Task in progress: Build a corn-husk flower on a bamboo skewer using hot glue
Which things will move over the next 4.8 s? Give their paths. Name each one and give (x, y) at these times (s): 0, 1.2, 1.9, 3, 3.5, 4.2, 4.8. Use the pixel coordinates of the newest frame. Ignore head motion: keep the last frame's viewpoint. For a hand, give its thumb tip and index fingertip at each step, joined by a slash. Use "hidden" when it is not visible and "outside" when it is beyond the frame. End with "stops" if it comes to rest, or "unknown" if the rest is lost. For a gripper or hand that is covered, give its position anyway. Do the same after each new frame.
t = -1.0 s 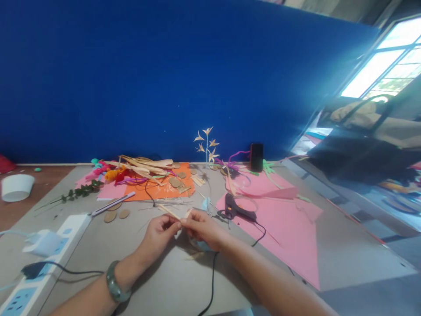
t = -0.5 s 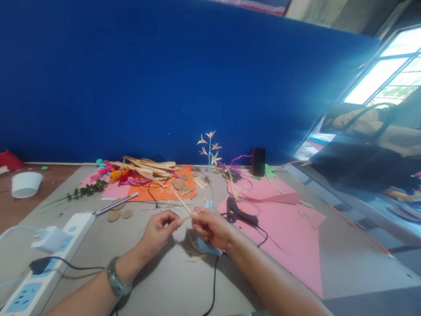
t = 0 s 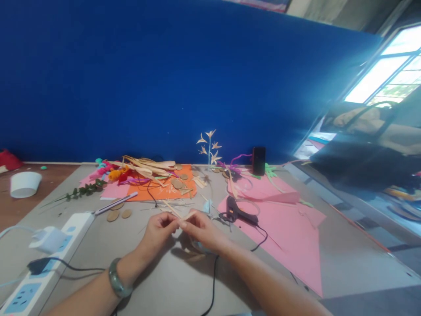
bamboo skewer: (182, 220) (187, 219) (186, 221) (185, 221) (190, 217) (183, 222) (194, 212)
right hand: (180, 223)/(186, 226) (186, 220)/(189, 220) (186, 217)/(194, 225) (182, 217)/(189, 228) (191, 208)/(199, 218) (182, 219)/(189, 226) (193, 209)/(199, 218)

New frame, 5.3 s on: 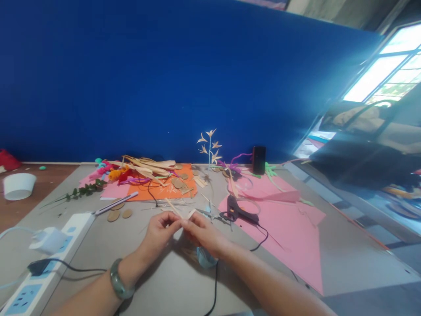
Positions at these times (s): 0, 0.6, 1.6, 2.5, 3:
bamboo skewer: (184, 220) (193, 214) (186, 221) (184, 218) (197, 208)
left hand: (183, 220)/(179, 225) (181, 219)/(177, 222) (182, 220)/(179, 224) (183, 221)/(180, 225) (177, 215)/(173, 217)
right hand: (182, 220)/(187, 226) (192, 210)/(199, 220) (185, 216)/(192, 226) (183, 216)/(188, 225) (196, 202)/(202, 213)

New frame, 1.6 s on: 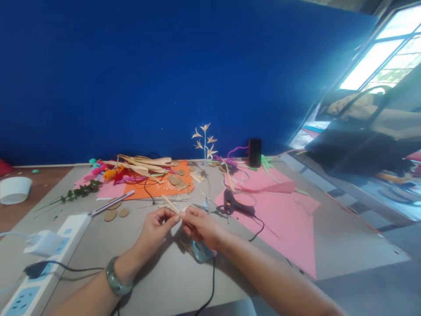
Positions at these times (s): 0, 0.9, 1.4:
bamboo skewer: (182, 217) (180, 214) (192, 203)
left hand: (178, 216)/(176, 220) (179, 217)/(176, 221) (173, 212)/(169, 214)
right hand: (180, 212)/(188, 221) (179, 212)/(185, 221) (191, 198)/(198, 208)

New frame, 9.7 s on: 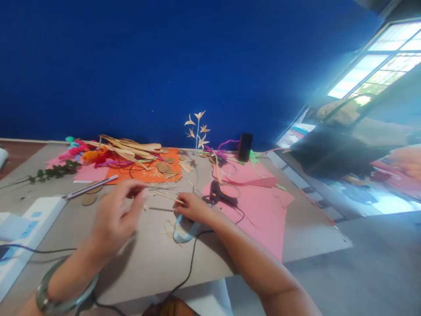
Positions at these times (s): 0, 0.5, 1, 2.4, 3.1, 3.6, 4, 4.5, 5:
bamboo skewer: (175, 200) (176, 199) (174, 200) (177, 202) (174, 203) (175, 202) (175, 198) (180, 194) (181, 194)
thin corn-husk strip: (144, 209) (144, 209) (144, 209) (144, 209) (138, 216) (134, 221) (157, 209) (160, 201) (161, 200)
left hand: (146, 194)/(147, 185) (139, 194)/(149, 195) (148, 195)/(149, 197) (145, 201)/(151, 204) (151, 215)/(151, 217) (134, 220)/(136, 223) (163, 206)/(163, 206) (165, 205)/(162, 208) (165, 204)/(164, 207)
right hand: (179, 210)/(176, 208) (180, 208)/(177, 207) (178, 210)/(175, 208) (180, 210)/(177, 209) (177, 211)/(175, 210) (177, 211)/(176, 211) (172, 204)/(174, 206) (174, 197)/(177, 200) (173, 198)/(172, 200)

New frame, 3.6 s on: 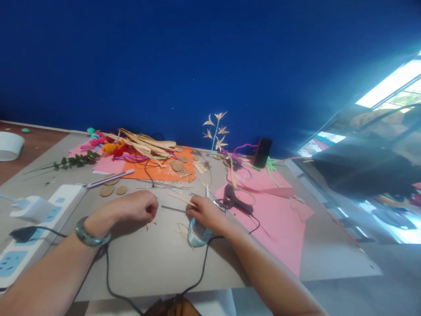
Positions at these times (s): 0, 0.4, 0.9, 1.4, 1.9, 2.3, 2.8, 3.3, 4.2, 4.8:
bamboo skewer: (189, 203) (190, 199) (196, 196) (197, 196) (199, 197) (199, 198) (187, 199) (183, 203) (200, 191) (186, 202)
thin corn-husk strip: (153, 219) (178, 210) (180, 202) (181, 201) (179, 206) (179, 207) (182, 199) (182, 204) (183, 198) (183, 204)
left hand: (148, 217)/(150, 220) (178, 206)/(177, 205) (180, 205)/(176, 208) (182, 204)/(179, 207) (180, 201)/(178, 211) (181, 205)/(176, 207) (182, 201)/(179, 203) (183, 205)/(181, 208) (180, 200)/(176, 203) (184, 204)/(181, 208)
right hand: (190, 212)/(190, 212) (187, 205)/(189, 207) (190, 198)/(193, 201) (190, 199)/(188, 201) (190, 199)/(188, 201) (190, 200)/(189, 197) (189, 203)/(185, 203) (181, 204)/(184, 210) (199, 186)/(201, 197) (182, 203)/(188, 210)

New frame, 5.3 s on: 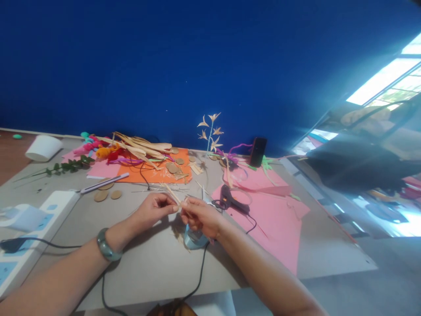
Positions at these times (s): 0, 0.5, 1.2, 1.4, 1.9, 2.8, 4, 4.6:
bamboo skewer: (183, 208) (184, 206) (190, 202) (196, 194) (179, 207) (189, 206) (199, 199) (180, 208)
right hand: (182, 202)/(188, 210) (176, 211)/(184, 209) (189, 198)/(194, 208) (194, 190)/(196, 198) (177, 204)/(184, 211) (187, 202)/(197, 206) (195, 193)/(202, 200) (176, 207)/(185, 213)

